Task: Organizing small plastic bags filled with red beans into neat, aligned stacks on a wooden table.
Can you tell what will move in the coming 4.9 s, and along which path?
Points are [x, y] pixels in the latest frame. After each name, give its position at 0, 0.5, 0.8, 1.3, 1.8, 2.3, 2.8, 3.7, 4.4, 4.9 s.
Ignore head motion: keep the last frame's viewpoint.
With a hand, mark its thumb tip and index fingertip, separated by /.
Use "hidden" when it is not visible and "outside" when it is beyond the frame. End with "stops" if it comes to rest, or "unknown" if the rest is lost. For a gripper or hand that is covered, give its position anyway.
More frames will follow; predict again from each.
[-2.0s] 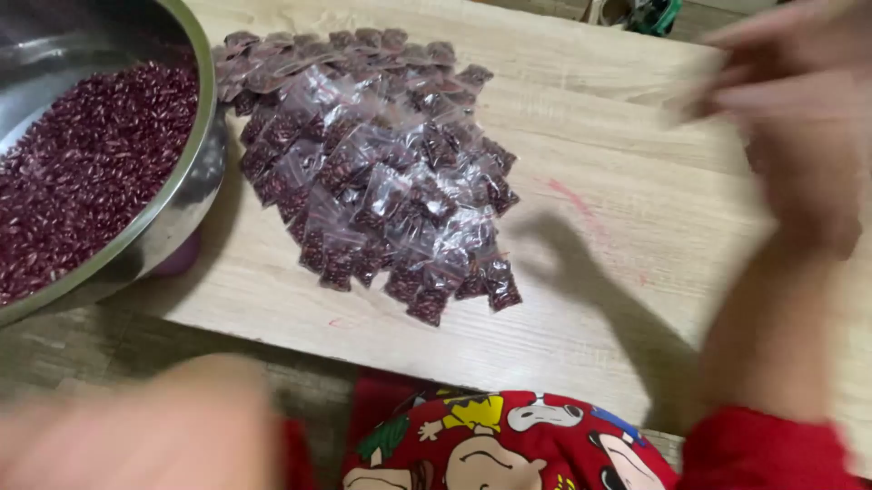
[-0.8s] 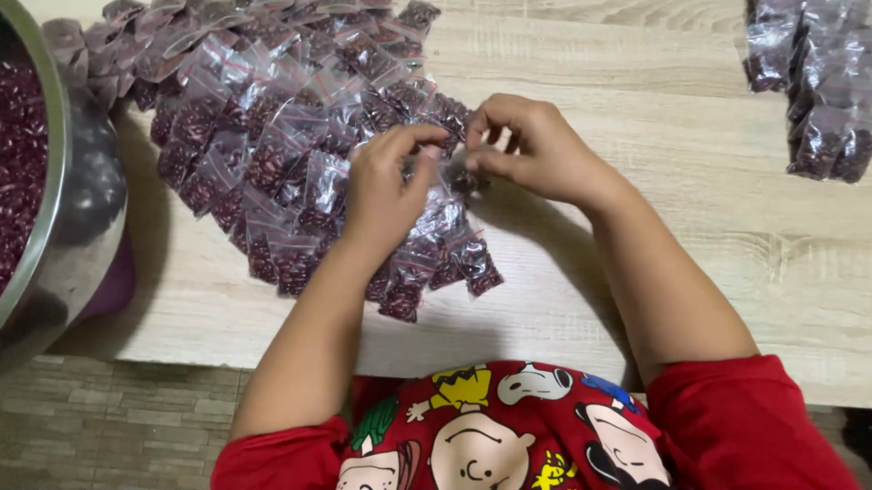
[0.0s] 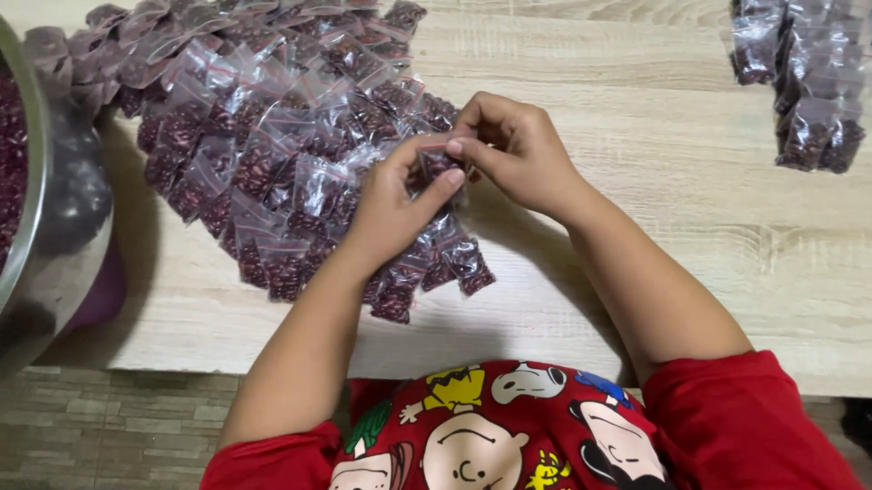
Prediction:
small bag of red beans: [439, 163] [532, 118] outside outside [854, 40] [759, 70] [777, 90] stops
small bag of red beans: hidden hidden hidden hidden hidden hidden hidden [283, 166] [506, 152] [596, 174]
left hand: [460, 176]/[449, 140] [458, 159]/[452, 126] [659, 121]/[652, 118] [741, 36]/[743, 48] [762, 36]/[756, 54] [723, 28]/[727, 19] [313, 54]/[296, 43] [294, 154]/[265, 143] [490, 85]/[477, 89] [572, 145]/[555, 147]
right hand: [452, 145]/[456, 140] [556, 87]/[551, 86] outside outside outside [773, 45]/[772, 42] [818, 47]/[853, 1] [622, 131]/[615, 113] outside [568, 146]/[564, 142]

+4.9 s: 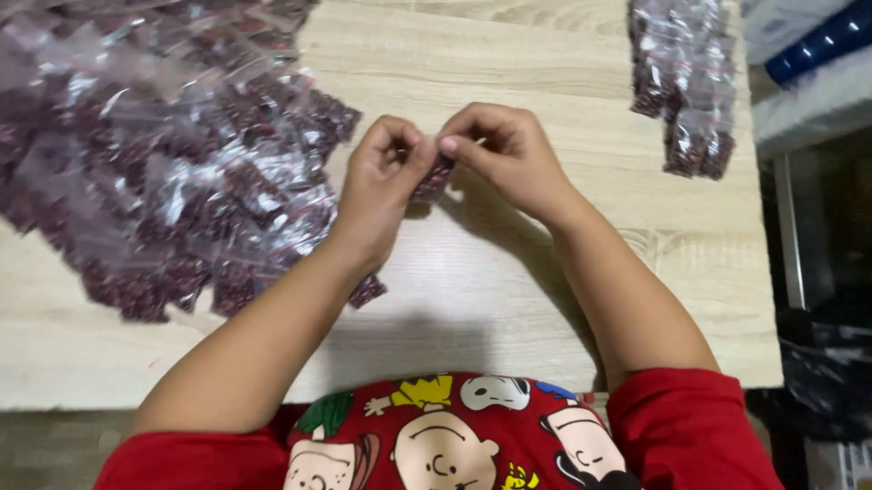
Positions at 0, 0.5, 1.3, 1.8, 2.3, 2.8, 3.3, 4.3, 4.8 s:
small bag of red beans: [432, 174] [669, 74] [647, 121] [647, 121] [647, 121] [647, 121] [647, 121] hidden hidden
small bag of red beans: hidden hidden hidden [123, 88] [384, 166] [404, 189] [450, 160] [641, 145] [641, 145]
left hand: [431, 142]/[420, 144] [450, 163]/[446, 154] [173, 67]/[180, 39] [141, 57]/[127, 59] [349, 134]/[348, 136] [420, 212]/[407, 191] [415, 217]/[419, 206] [76, 111]/[65, 77] [8, 90]/outside
right hand: [437, 144]/[432, 139] [701, 49]/[696, 50] [713, 92]/[721, 59] [747, 10]/[732, 25] [412, 180]/[412, 112] [411, 168]/[410, 168] [479, 117]/[483, 126] unknown

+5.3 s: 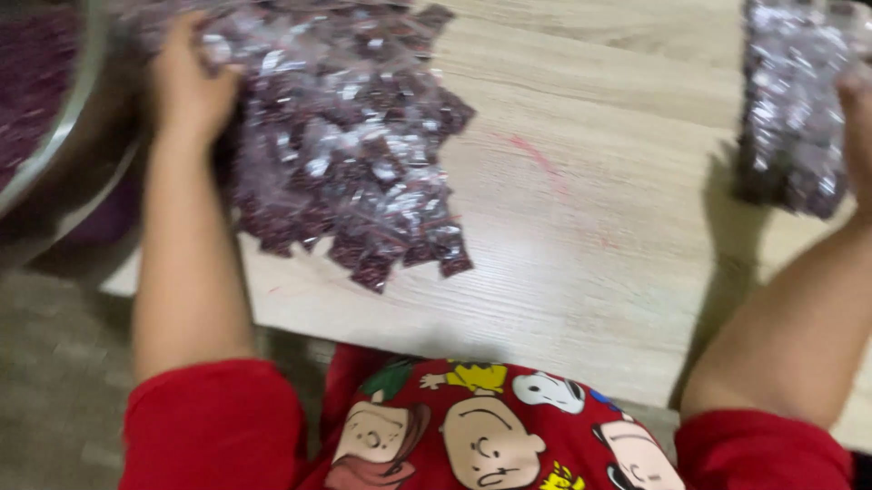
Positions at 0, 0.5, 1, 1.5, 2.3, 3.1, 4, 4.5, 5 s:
small bag of red beans: [215, 49] [539, 194] [526, 198] outside [696, 2] [696, 2] hidden hidden hidden
small bag of red beans: hidden hidden hidden hidden hidden [454, 90] outside [750, 34] [755, 18]
left hand: [237, 68]/[212, 20] [498, 176]/[508, 159] [523, 206]/[514, 166] [511, 200]/[520, 201] [524, 249]/[537, 240] [445, 162]/[398, 126] [483, 175]/[471, 139] [487, 169]/[482, 143] [494, 181]/[488, 148]
right hand: [852, 80]/[852, 67] [577, 175]/[567, 144] [525, 187]/[524, 188] outside [616, 26]/[599, 12] [468, 46]/[459, 47] outside [804, 13]/[763, 18] [675, 37]/[714, 13]

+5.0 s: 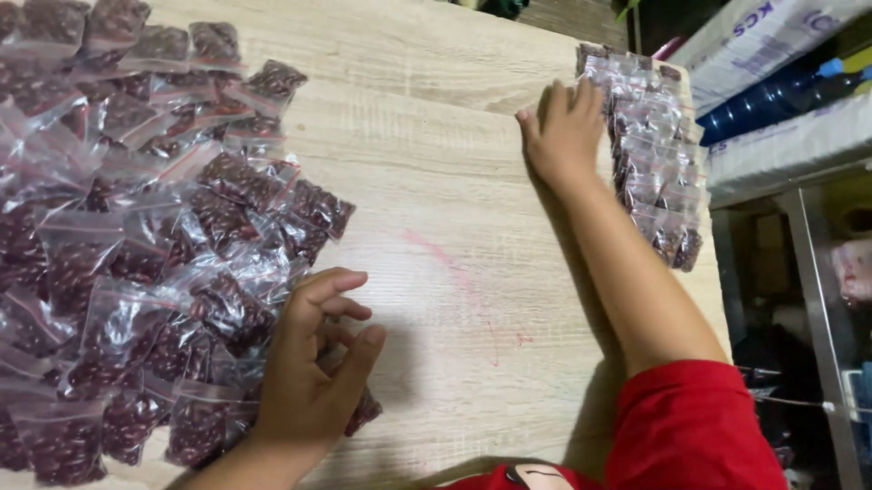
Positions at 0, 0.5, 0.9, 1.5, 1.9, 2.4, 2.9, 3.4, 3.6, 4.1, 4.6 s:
small bag of red beans: hidden hidden hidden hidden hidden [280, 172] [323, 313] [571, 112] [592, 118] [592, 103] [595, 115]
small bag of red beans: [272, 84] [272, 84] [272, 84] [272, 84] [272, 84] [272, 84] [272, 84] [272, 84] [272, 84] [272, 84] [265, 105]
left hand: [375, 332]/[360, 284] [377, 329]/[363, 286] [380, 328]/[367, 286] [387, 330]/[370, 287] [397, 346]/[393, 313] [341, 324]/[286, 281] [358, 309]/[361, 293] [357, 344]/[332, 280] [357, 337]/[337, 281] stops
right hand: [533, 104]/[561, 79] [525, 115]/[574, 101] [525, 111]/[572, 98] [517, 117]/[561, 82] [336, 171]/[325, 137] [317, 126]/[326, 118] [339, 268]/[331, 255] [597, 93]/[586, 91] [623, 94]/[606, 95] [629, 77]/[608, 64] [282, 135]/[261, 91]

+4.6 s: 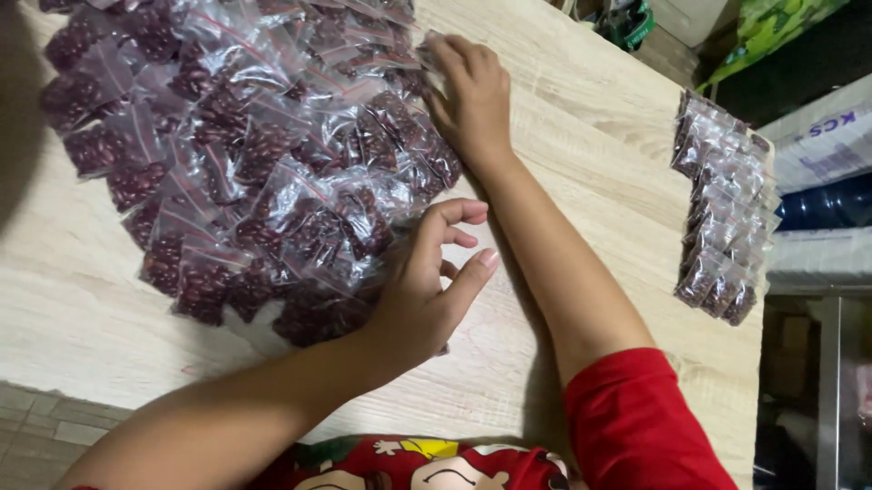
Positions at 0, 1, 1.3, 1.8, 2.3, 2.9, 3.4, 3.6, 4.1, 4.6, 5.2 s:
small bag of red beans: [428, 57] [603, 195] [764, 176] [692, 184] [697, 183] [697, 183] [697, 183] [697, 183] [697, 183] hidden hidden
small bag of red beans: [439, 163] [439, 163] [439, 163] [439, 163] [439, 163] [432, 162] [445, 175] [471, 197] [498, 241] [696, 166] [693, 192]
left hand: [489, 258]/[482, 214] [493, 255]/[498, 241] [506, 272]/[512, 266] [514, 280]/[518, 277] [509, 286]/[519, 282] [513, 299]/[525, 297] [509, 292]/[520, 287] [499, 275]/[510, 249] [497, 256]/[482, 228] [493, 252]/[486, 200] [499, 250]/[499, 215]
right hand: [428, 89]/[432, 44] [614, 152]/[608, 153] [786, 165]/[767, 155] [717, 164]/[699, 159] [722, 158]/[734, 128] [423, 136]/[425, 127] [445, 173]/[446, 146] [458, 181]/[458, 167] [503, 201]/[505, 189] [701, 134]/[694, 145] [717, 180]/[696, 175]

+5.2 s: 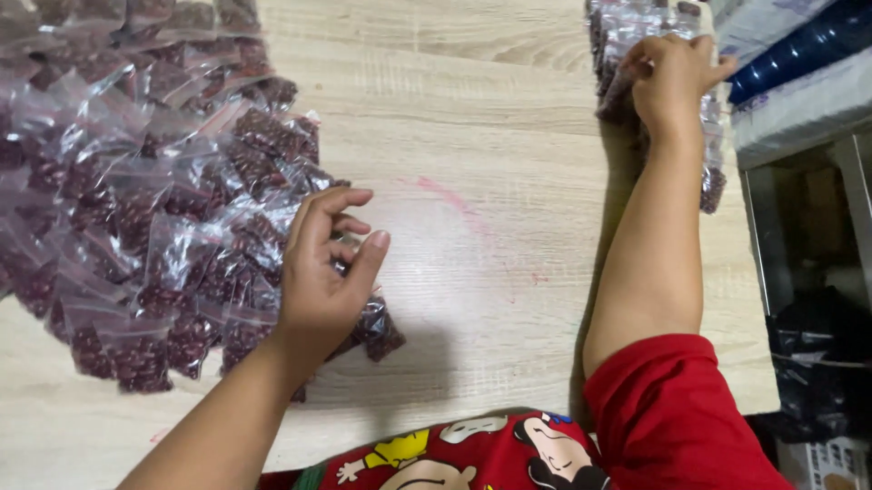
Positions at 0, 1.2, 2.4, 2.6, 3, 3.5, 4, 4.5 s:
small bag of red beans: [617, 93] [511, 176] hidden hidden hidden hidden hidden hidden
small bag of red beans: [279, 136] [275, 136] [601, 91] [622, 108] [624, 111] [605, 140] stops
small bag of red beans: [237, 16] [237, 16] [237, 16] [237, 16] [237, 16] [237, 16] [263, 25] [359, 215]
left hand: [378, 237]/[371, 201] [405, 285]/[408, 271] [352, 226]/[356, 210] [358, 228]/[361, 211] [375, 239]/[381, 221] [460, 338]/[452, 320] [400, 353]/[406, 327] [371, 235]/[360, 228]
right hand: [644, 69]/[620, 72] [273, 149]/[271, 109] [621, 59]/[624, 62] [642, 83]/[641, 88] [664, 93]/[649, 84] [355, 78]/[346, 58] [282, 13]/[276, 17] [366, 180]/[365, 171]

